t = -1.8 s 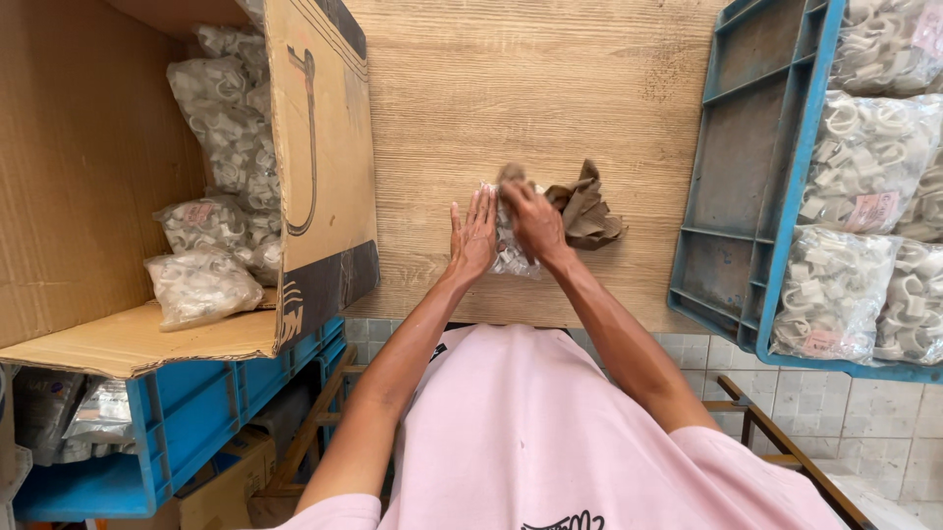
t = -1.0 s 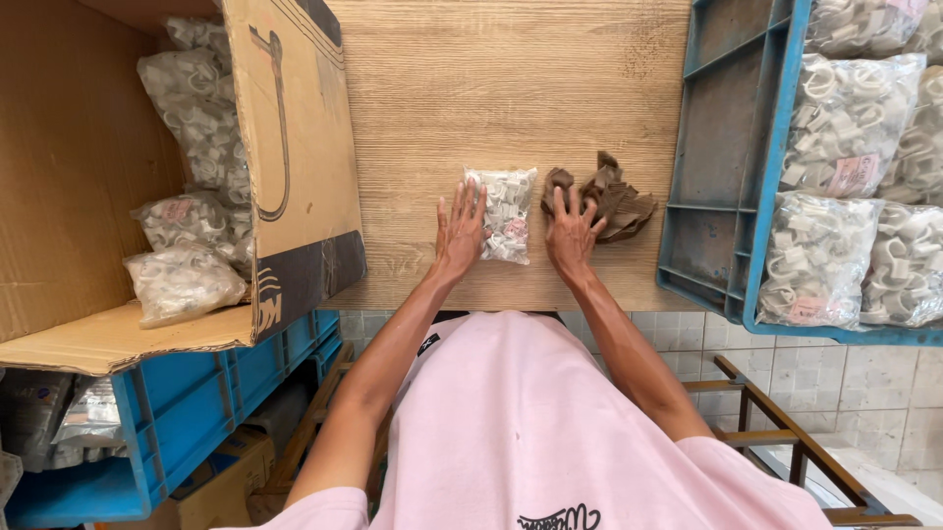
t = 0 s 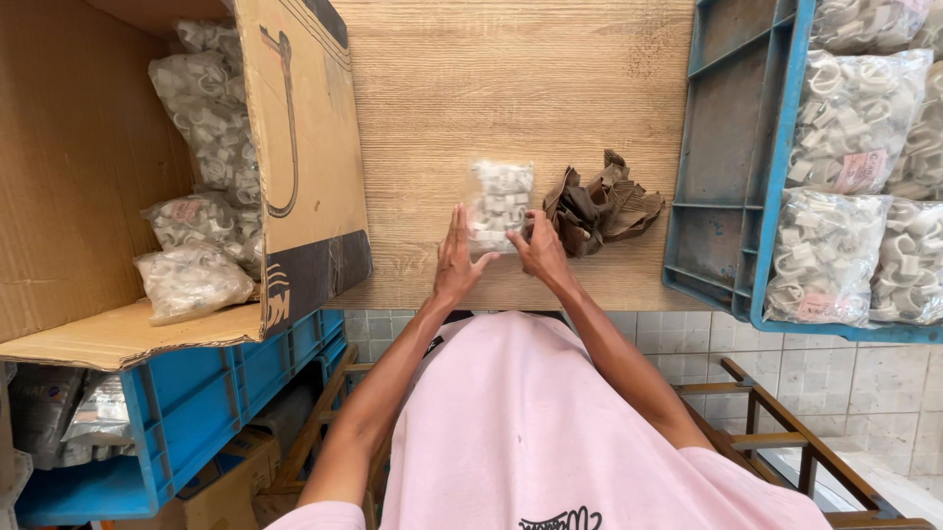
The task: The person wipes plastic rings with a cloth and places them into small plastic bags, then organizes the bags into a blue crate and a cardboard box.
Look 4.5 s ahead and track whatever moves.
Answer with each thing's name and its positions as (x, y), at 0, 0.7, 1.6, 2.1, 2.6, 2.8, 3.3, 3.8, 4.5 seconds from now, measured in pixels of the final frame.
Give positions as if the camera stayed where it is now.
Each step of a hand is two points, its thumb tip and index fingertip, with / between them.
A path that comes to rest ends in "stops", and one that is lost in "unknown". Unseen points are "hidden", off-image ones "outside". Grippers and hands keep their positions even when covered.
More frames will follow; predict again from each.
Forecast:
brown cloth: (604, 206) (605, 210) (577, 185) (593, 171) (587, 196) (602, 207) (599, 216) (604, 208) (591, 217)
left hand: (498, 257)/(464, 207) (490, 258)/(485, 206) (502, 251)/(503, 192) (501, 252)/(503, 194) (514, 243)/(507, 187) (495, 256)/(507, 194) stops
right hand: (508, 232)/(526, 214) (552, 223)/(564, 183) (533, 186)/(523, 168) (547, 167)/(533, 153) (525, 214)/(519, 195) (553, 227)/(548, 211) (548, 248)/(540, 232) (539, 242)/(538, 229) (528, 261)/(526, 246)

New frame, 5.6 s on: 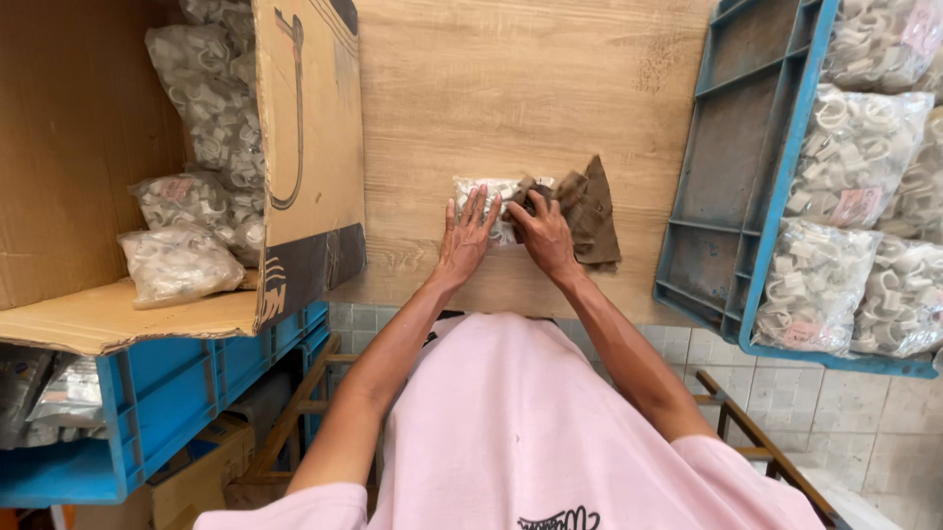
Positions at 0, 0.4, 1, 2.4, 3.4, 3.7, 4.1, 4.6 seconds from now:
brown cloth: (582, 213) (585, 217) (605, 216) (609, 202) (585, 198) (597, 201) (585, 193) (591, 193)
right hand: (515, 218)/(511, 207) (519, 225)/(511, 210) (542, 211)/(540, 191) (548, 207)/(546, 189) (514, 193)/(512, 181) (529, 205)/(527, 195) (511, 225)/(507, 217) (523, 202)/(525, 188)

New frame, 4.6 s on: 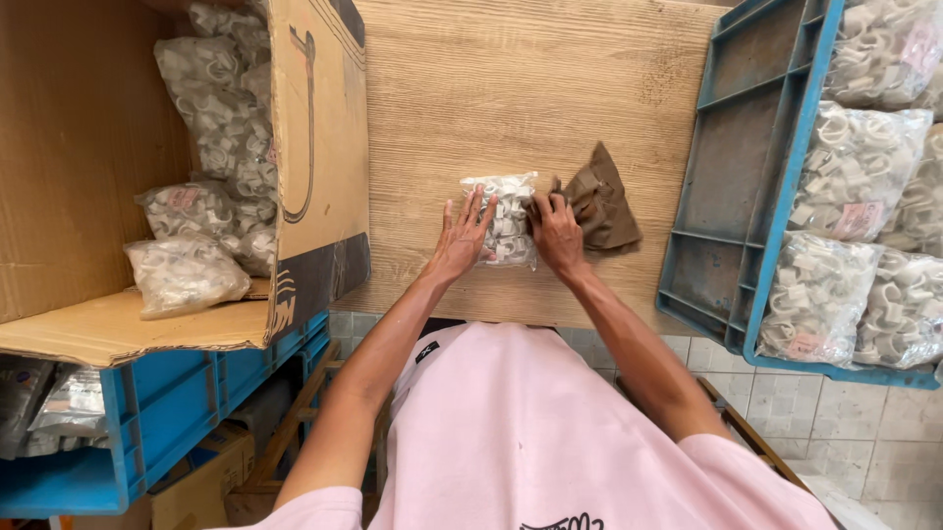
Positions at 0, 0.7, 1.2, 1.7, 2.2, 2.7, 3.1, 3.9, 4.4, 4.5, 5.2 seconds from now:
clear bag of white plastic rings: (502, 219) (500, 221) (501, 222) (500, 222) (496, 217) (499, 213) (506, 218) (502, 223) (504, 233) (507, 226) (514, 270)
brown cloth: (597, 205) (574, 182) (579, 187) (591, 190) (587, 201) (583, 209) (606, 202) stops
left hand: (492, 260)/(495, 198) (491, 259)/(495, 197) (492, 259)/(494, 198) (491, 259)/(494, 198) (493, 259)/(494, 198) (491, 252)/(492, 198) (494, 256)/(491, 215) (486, 268)/(491, 219) (491, 252)/(509, 228) (502, 236)/(498, 209) (491, 256)/(514, 247)
right hand: (528, 213)/(531, 199) (510, 175)/(502, 179) (534, 191)/(529, 175) (524, 203)/(528, 179) (500, 231)/(500, 207) (497, 242)/(500, 232) (543, 236)/(547, 212) (492, 236)/(501, 243) (513, 255)/(512, 206) (508, 252)/(516, 217) (527, 292)/(533, 254)

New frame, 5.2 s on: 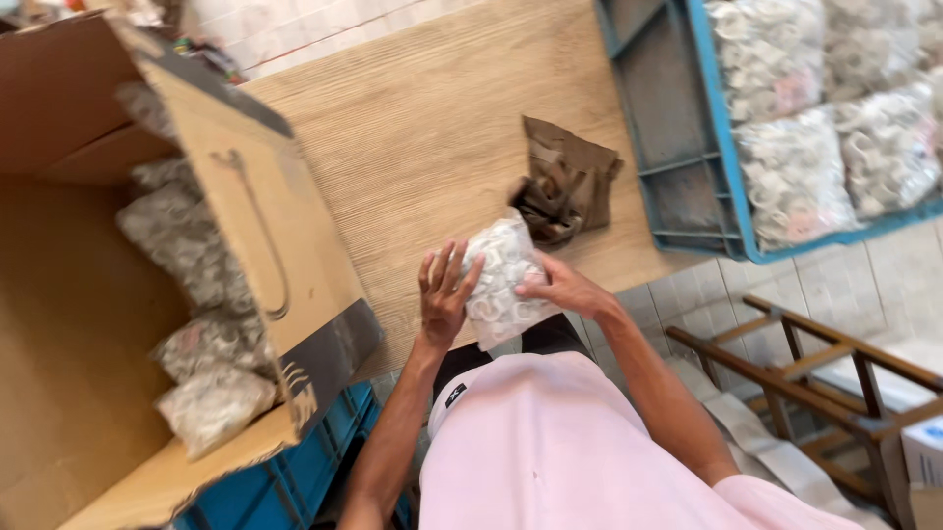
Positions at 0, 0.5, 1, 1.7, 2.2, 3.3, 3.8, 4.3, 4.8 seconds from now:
clear bag of white plastic rings: (501, 277) (586, 258) (776, 174) (737, 4) outside outside stops
left hand: (469, 275)/(485, 258) (589, 244)/(599, 229) (851, 126)/(880, 116) outside outside (616, 212)/(596, 174) (492, 288)/(482, 276) (470, 299)/(453, 262) (193, 334)/(128, 288)
right hand: (514, 293)/(506, 256) (645, 281)/(635, 241) (873, 189)/(855, 147) (860, 1)/outside outside (811, 107)/(821, 69) (544, 268)/(544, 253) (500, 272)/(490, 228) (206, 309)/(174, 264)

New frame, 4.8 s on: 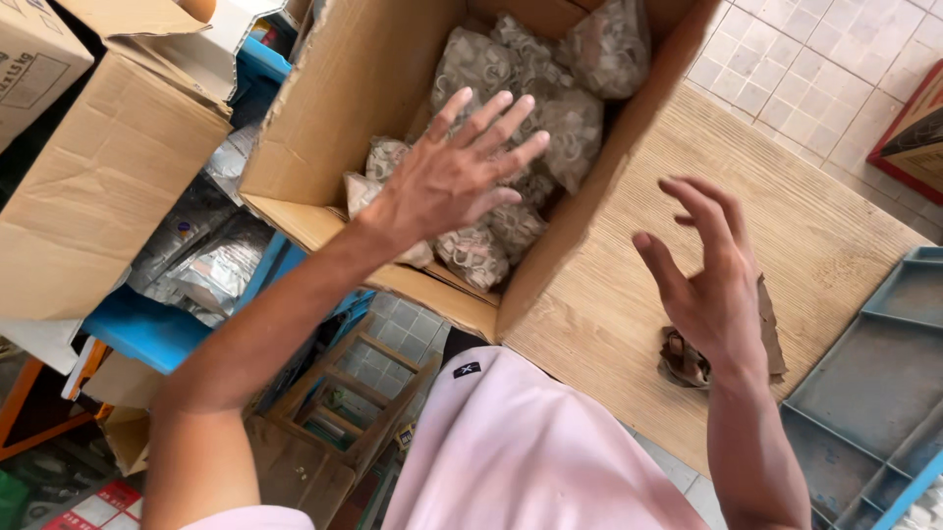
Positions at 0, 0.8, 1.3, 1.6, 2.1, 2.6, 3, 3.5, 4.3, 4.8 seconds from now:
clear bag of white plastic rings: (528, 180) (506, 173) (497, 179) (499, 161) (482, 121) (527, 130) (603, 114) (751, 300) (665, 296) (666, 299)
left hand: (516, 199)/(544, 134) (465, 198)/(499, 155) (464, 162)/(476, 158) (460, 147)/(478, 148) (438, 103)/(494, 136) (491, 162)/(522, 167) (568, 151)/(600, 153) (716, 234)/(821, 296) (640, 280)/(694, 281) (661, 335)/(677, 283)
right hand: (640, 233)/(662, 185) (506, 127)/(510, 128) (491, 157)/(510, 146) (493, 137)/(500, 145) (500, 82)/(509, 95) (576, 71)/(589, 96) (657, 123)/(657, 67) (791, 341)/(766, 260) (659, 330)/(692, 299) (652, 343)/(680, 318)

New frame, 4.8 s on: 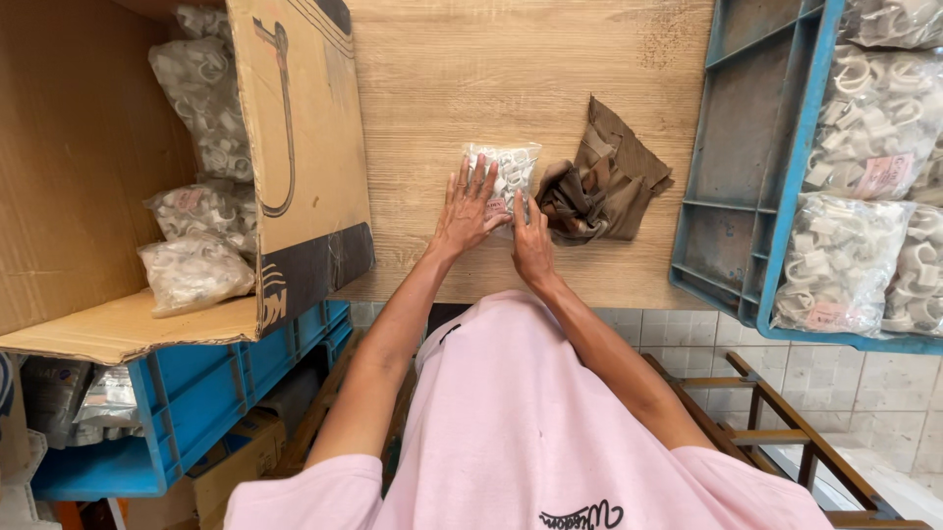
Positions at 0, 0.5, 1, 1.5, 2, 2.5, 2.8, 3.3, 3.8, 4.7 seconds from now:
brown cloth: (603, 183) (603, 183) (611, 175) (552, 190) (561, 169) (579, 185) (599, 187) (588, 196) (583, 197) (598, 202)
clear bag of white plastic rings: (500, 183) (501, 191) (500, 194) (496, 183) (498, 199) (482, 189) (485, 194) (485, 198) stops
left hand: (513, 219)/(495, 163) (508, 222)/(501, 164) (504, 220)/(499, 166) (498, 222)/(495, 168) (501, 225)/(495, 170) (505, 225)/(500, 176) (490, 229)/(505, 177) (491, 234)/(507, 183) stops
right hand: (515, 230)/(517, 193) (533, 221)/(525, 194) (565, 215)/(573, 189) (506, 226)/(496, 196) (508, 197)/(508, 179) (510, 202)/(506, 184) (547, 185)/(542, 165) (533, 194)/(522, 165) (534, 203)/(527, 188) (548, 201)/(543, 185)

